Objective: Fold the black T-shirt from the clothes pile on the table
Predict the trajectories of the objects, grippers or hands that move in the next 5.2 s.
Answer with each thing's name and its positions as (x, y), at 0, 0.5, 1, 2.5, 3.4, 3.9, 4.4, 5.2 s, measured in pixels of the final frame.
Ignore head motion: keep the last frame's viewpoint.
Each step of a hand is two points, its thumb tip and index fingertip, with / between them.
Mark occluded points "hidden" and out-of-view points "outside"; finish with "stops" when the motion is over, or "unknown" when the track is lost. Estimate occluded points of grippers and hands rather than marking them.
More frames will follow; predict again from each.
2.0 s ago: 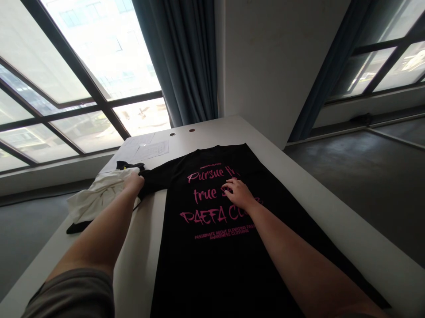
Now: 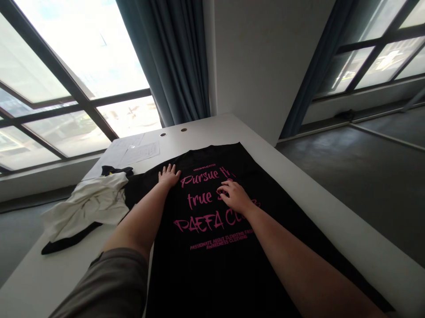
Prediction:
left hand: (180, 171)/(174, 165) (175, 163)/(170, 159) (190, 161)/(186, 155) (145, 184)/(140, 176) (149, 169)/(151, 163) (185, 175)/(183, 170) (189, 186)/(185, 175) (166, 175)/(161, 176)

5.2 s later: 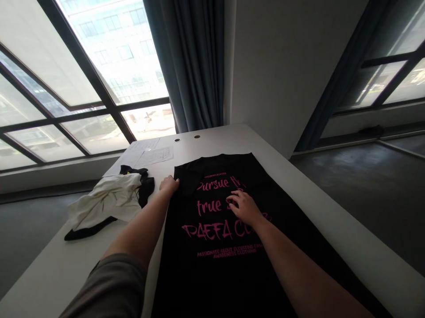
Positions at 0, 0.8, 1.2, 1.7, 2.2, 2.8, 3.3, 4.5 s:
left hand: (178, 178)/(173, 179) (178, 174)/(176, 175) (180, 173)/(173, 169) (193, 175)/(187, 170) (183, 224)/(184, 208) (176, 250)/(174, 230) stops
right hand: (231, 203)/(227, 199) (231, 203)/(227, 199) (231, 203)/(227, 199) (227, 206)/(224, 194) (227, 206)/(224, 194) (234, 207)/(230, 198) (282, 236)/(278, 218) (285, 236)/(283, 220)

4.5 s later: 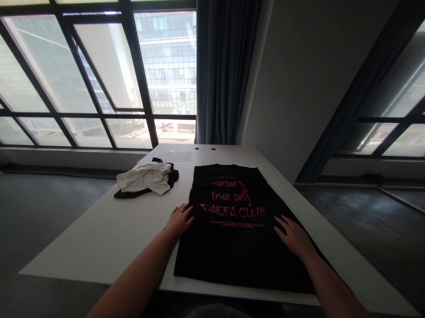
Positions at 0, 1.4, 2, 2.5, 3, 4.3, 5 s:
black T-shirt with pink lettering: (234, 213) (234, 214) (234, 213) (234, 213) (232, 212) (238, 202) (237, 211)
left hand: (192, 218)/(193, 207) (189, 208)/(194, 204) (192, 210)/(196, 201) (197, 214)/(199, 207) (199, 219)/(198, 206) (199, 223)/(200, 211) (204, 236)/(203, 234)
right hand: (276, 227)/(276, 218) (277, 227)/(276, 219) (277, 227)/(276, 219) (277, 228)/(276, 219) (234, 205)/(232, 204) (197, 174)/(197, 173) (215, 164)/(214, 162)

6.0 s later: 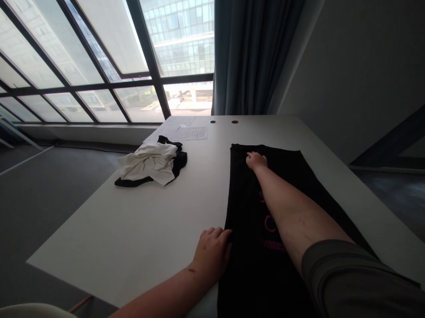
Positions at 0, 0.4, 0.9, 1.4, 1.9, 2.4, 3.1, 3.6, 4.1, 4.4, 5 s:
black T-shirt with pink lettering: (276, 216) (245, 207) (237, 202) (239, 207) (239, 207) (240, 206) (232, 205) (230, 205) (220, 204) (221, 203) (218, 205)
left hand: (227, 244)/(232, 232) (189, 225)/(195, 215) (199, 251)/(206, 230) (199, 295)/(213, 250) (206, 293)/(205, 284) (307, 305)/(321, 294) (258, 277)/(271, 281) (228, 267)/(247, 274) (204, 273)/(213, 281) (206, 305)/(212, 281) (213, 279)/(211, 284)
right hand: (249, 156)/(246, 153) (227, 152)/(228, 150) (220, 154)/(222, 148) (274, 209)/(269, 195) (279, 201)/(274, 194) (312, 188)/(300, 189) (279, 166)/(270, 166) (265, 143)/(258, 148) (227, 148)/(230, 143) (226, 156)/(227, 151) (232, 223)/(222, 213)

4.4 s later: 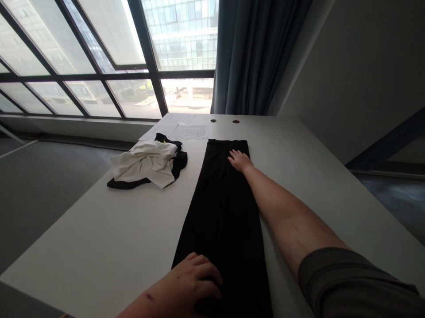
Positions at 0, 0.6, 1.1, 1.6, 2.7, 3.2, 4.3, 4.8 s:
left hand: outside/(219, 300) (221, 299)/(219, 304) (157, 287)/(186, 271) (172, 264)/(189, 243) outside/(208, 306) (209, 287)/(211, 275) (215, 188)/(219, 179) (211, 159)/(214, 156)
right hand: (228, 158)/(229, 152) (239, 233)/(228, 221) (266, 307)/(240, 280) (261, 303)/(245, 269) outside/(245, 294) (275, 300)/(251, 284) (246, 201)/(239, 189) (243, 173)/(239, 166)

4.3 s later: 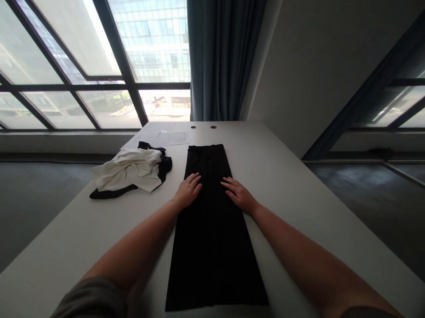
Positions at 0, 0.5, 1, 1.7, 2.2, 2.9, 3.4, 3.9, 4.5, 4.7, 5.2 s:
black T-shirt with pink lettering: (211, 208) (211, 208) (210, 198) (209, 200) (209, 201) (210, 200) (208, 200) (209, 199) (208, 200) (208, 200) (209, 196)
left hand: (200, 185)/(203, 177) (195, 161)/(197, 158) (194, 153)/(195, 149) (188, 147)/(188, 147) (185, 148)/(187, 147) (188, 149)/(187, 147) (187, 145)/(187, 147) (188, 146)/(186, 145) (194, 153)/(193, 149) (192, 152)/(191, 148) (200, 153)/(199, 148)
right hand: (226, 191)/(220, 183) (223, 170)/(220, 165) (222, 171)/(220, 164) stops

